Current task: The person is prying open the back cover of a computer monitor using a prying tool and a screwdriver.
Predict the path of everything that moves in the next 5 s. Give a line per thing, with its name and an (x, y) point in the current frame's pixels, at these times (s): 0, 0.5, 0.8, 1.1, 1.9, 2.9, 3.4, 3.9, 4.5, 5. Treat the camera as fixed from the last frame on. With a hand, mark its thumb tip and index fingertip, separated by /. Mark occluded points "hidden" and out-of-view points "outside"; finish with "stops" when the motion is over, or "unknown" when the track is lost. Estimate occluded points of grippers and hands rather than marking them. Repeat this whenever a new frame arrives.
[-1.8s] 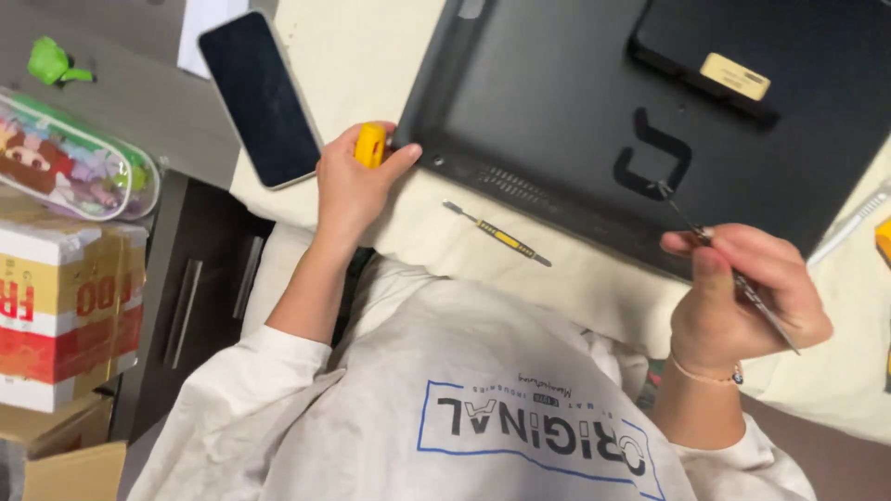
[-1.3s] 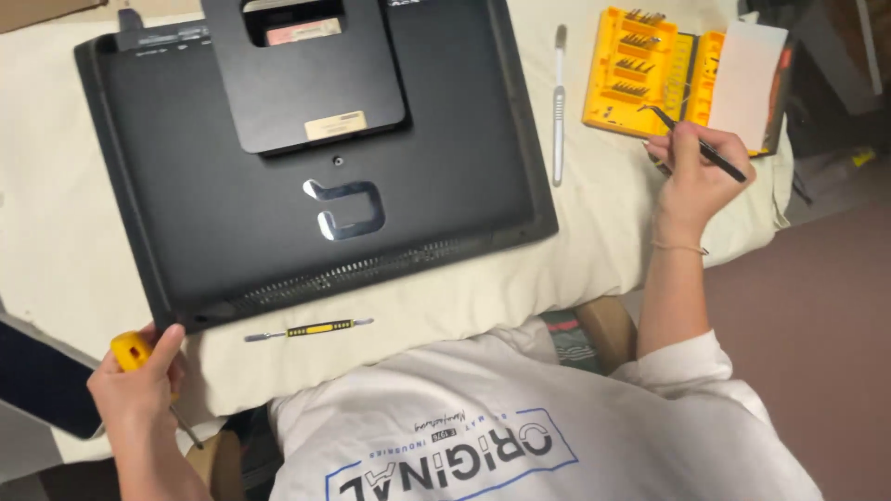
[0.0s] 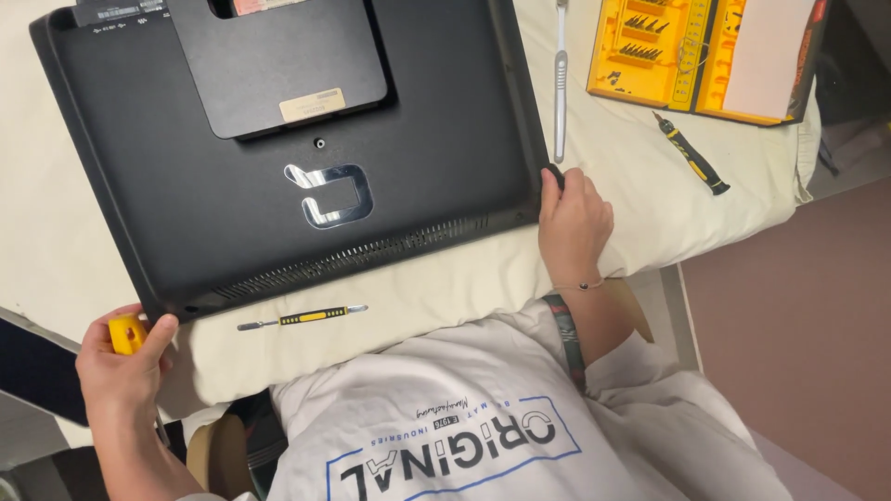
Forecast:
black computer monitor: (299, 128) (304, 131) (310, 122) (306, 131) (312, 139) (341, 203) stops
yellow-handled screwdriver: (128, 340) (125, 335) (129, 332) (113, 286) (126, 331) stops
black tweezers: (555, 174) (555, 167) (578, 163) (604, 178) stops
metal prying tool with yellow-black grip: (308, 317) (308, 317) (308, 317) (308, 317) (308, 317) (562, 261) (561, 265) (560, 263) (560, 259) (559, 250)
left hand: (171, 313)/(142, 311) (172, 314)/(133, 327) (147, 314)/(126, 327) (113, 283)/(84, 268) (174, 251)/(113, 229) (466, 255)/(467, 211) (480, 231)/(485, 195) (474, 252)/(455, 200) (150, 295)/(133, 299) (194, 297)/(134, 264)
right hand: (548, 175)/(563, 201) (551, 172)/(560, 187) (578, 173)/(594, 157) (483, 159)/(508, 115) (481, 179)/(493, 131) (560, 281)/(552, 278) (569, 285)/(557, 267) (568, 282)/(557, 269) (565, 275)/(554, 266) (563, 257)/(560, 268)

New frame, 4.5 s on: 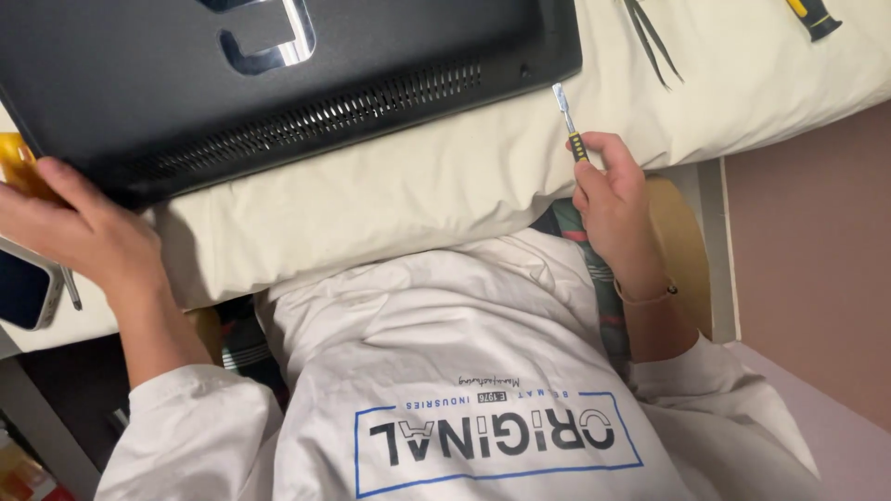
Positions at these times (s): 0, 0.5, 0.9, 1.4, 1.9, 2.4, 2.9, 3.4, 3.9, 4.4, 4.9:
black computer monitor: (271, 49) (270, 44) (279, 51) (266, 56) (265, 66) (268, 67) (267, 72) (273, 75) (271, 75) (262, 70) (278, 72)
metal prying tool with yellow-black grip: (578, 147) (577, 133) (580, 147) (510, 166) (484, 171) (492, 167) (482, 169) (478, 196) (482, 183) (483, 175) (444, 190)
left hand: (35, 168)/(26, 177) (89, 171)/(4, 124) (176, 165)/(18, 122) (166, 162)/outside (164, 168)/outside (167, 166)/outside (164, 166)/outside (166, 162)/(1, 122) (165, 159)/outside (171, 183)/outside (179, 176)/(12, 130)
right hand: (583, 162)/(568, 152) (580, 134)/(577, 153) (574, 115)/(572, 149) (499, 158)/(502, 184) (473, 161)/(476, 191) (482, 159)/(484, 186) (470, 164)/(470, 189) (457, 161)/(447, 172) (466, 144)/(460, 172) (461, 135)/(453, 155) (426, 160)/(426, 187)

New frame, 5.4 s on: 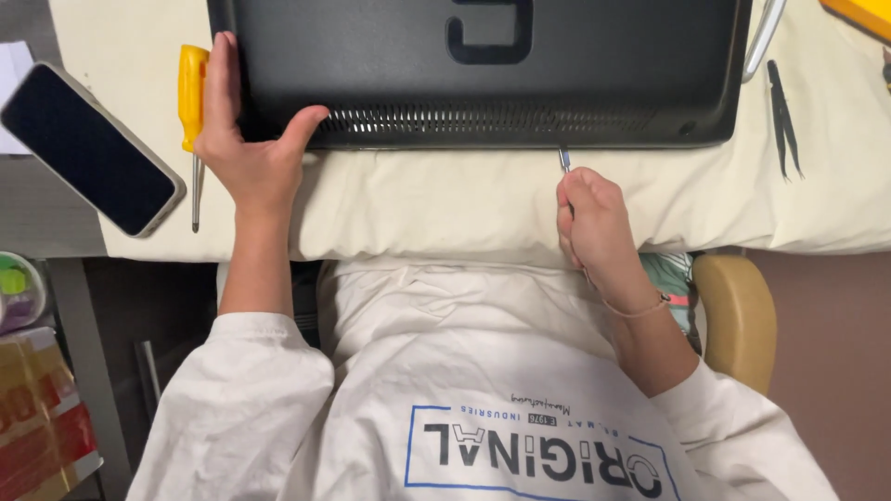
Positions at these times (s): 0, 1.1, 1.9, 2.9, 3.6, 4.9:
black computer monitor: (484, 35) (496, 27) (486, 19) outside stops
yellow-handled screwdriver: (192, 132) (192, 132) (192, 132) (143, 122) (527, 148) (871, 78)
metal prying tool with yellow-black grip: (572, 209) (486, 219) (367, 222) (331, 191) (652, 190) hidden
left hand: (327, 102)/(220, 44) (211, 114)/(188, 71) (175, 130)/(178, 77) (186, 112)/(150, 66) (506, 191)/(483, 146) (461, 141)/(454, 138)
right hand: (571, 179)/(569, 206) (492, 176)/(488, 202) (368, 185)/(372, 212) (315, 154)/(310, 173) (564, 195)/(611, 178) (811, 98)/(829, 102)

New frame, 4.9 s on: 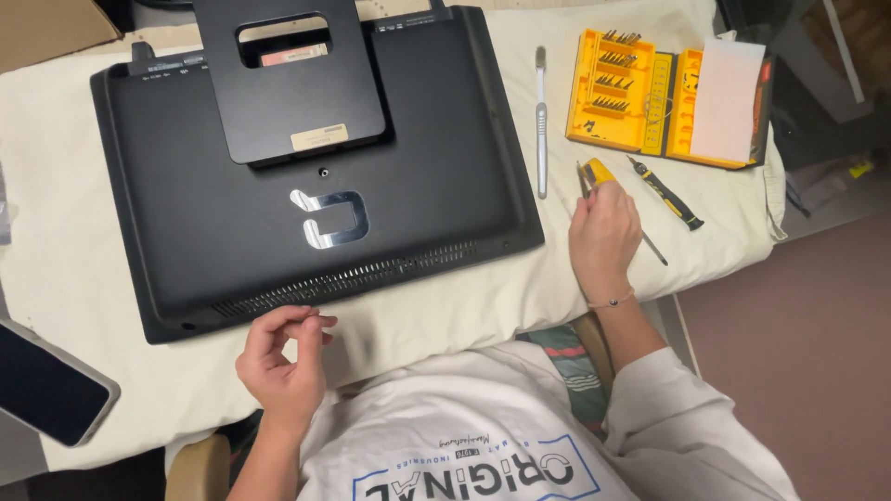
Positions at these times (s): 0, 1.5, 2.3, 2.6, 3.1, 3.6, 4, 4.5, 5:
black computer monitor: (315, 170) (363, 175) (339, 207) (316, 214) (355, 182) (361, 178) (371, 156) (361, 160) (361, 160)
yellow-handled screwdriver: (608, 188) (616, 215) stops
left hand: (310, 318)/(306, 315) (77, 50)/(120, 82) (91, 160)/(90, 178) (36, 182)/(36, 238) (101, 282)/(173, 328) (191, 330)/(268, 354) (199, 327)/(267, 346) (252, 353)/(255, 343) (280, 362)/(233, 329)
right hand: (588, 201)/(595, 204) (580, 237)/(552, 254) (519, 188)/(523, 197) (490, 128)/(494, 148) outside/(479, 4) outside outside (618, 198)/(611, 199) (579, 219)/(589, 215)

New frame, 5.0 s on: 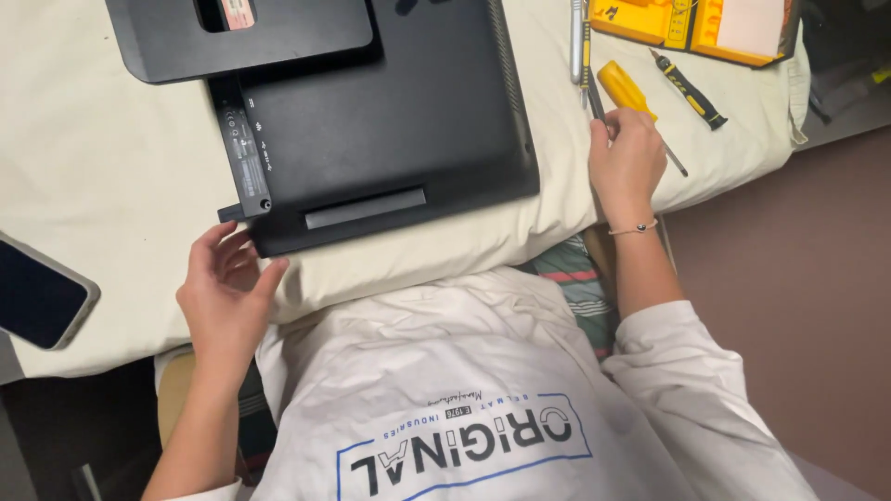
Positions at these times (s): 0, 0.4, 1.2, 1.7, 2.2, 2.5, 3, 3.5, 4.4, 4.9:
black computer monitor: (362, 77) (362, 77) (362, 77) (393, 135) (396, 145) (403, 144) (408, 143) (410, 138) (419, 135) (424, 130)
metal prying tool with yellow-black grip: (586, 49) (588, 25) (566, 232) (546, 238) (500, 254) (484, 250) (475, 266) (402, 275) (399, 290) (362, 287)
left hand: (283, 267)/(229, 227) (281, 257)/(232, 235) (297, 251)/(240, 225) (297, 246)/(235, 227) (302, 247)/(238, 227) (298, 246)/(240, 225) (298, 247)/(238, 225) stops
right hand: (599, 125)/(610, 122) (608, 38)/(603, 37) (577, 214)/(557, 236) (543, 222)/(536, 245) (498, 239)/(502, 261) (482, 231)/(481, 256) (477, 239)/(473, 262) (407, 261)/(421, 291) (406, 262)/(409, 290) (371, 275)/(381, 299)

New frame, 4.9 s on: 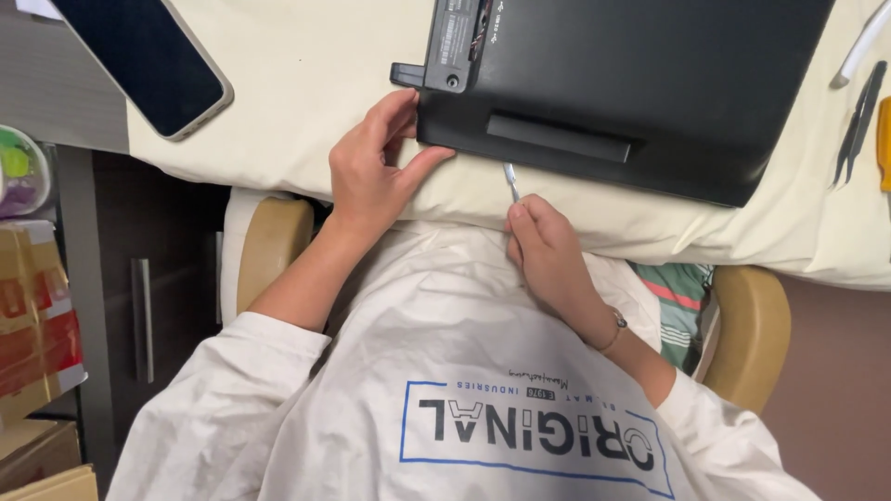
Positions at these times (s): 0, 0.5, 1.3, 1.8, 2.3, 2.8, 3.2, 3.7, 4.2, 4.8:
metal prying tool with yellow-black grip: (523, 220) (506, 227) (536, 229) (582, 237) (616, 249) (628, 244) (656, 251) (687, 256) (654, 254) (586, 239)
left hand: (451, 146)/(410, 97) (449, 148)/(408, 98) (432, 144)/(405, 98) stops
right hand: (518, 206)/(515, 237) (504, 197)/(500, 218) (536, 201)/(524, 228) (584, 214)/(568, 232) (626, 221)/(611, 239) (631, 217)/(615, 243) (659, 225)/(647, 245) (700, 215)/(688, 237) (670, 216)/(650, 234) (586, 194)/(587, 224)

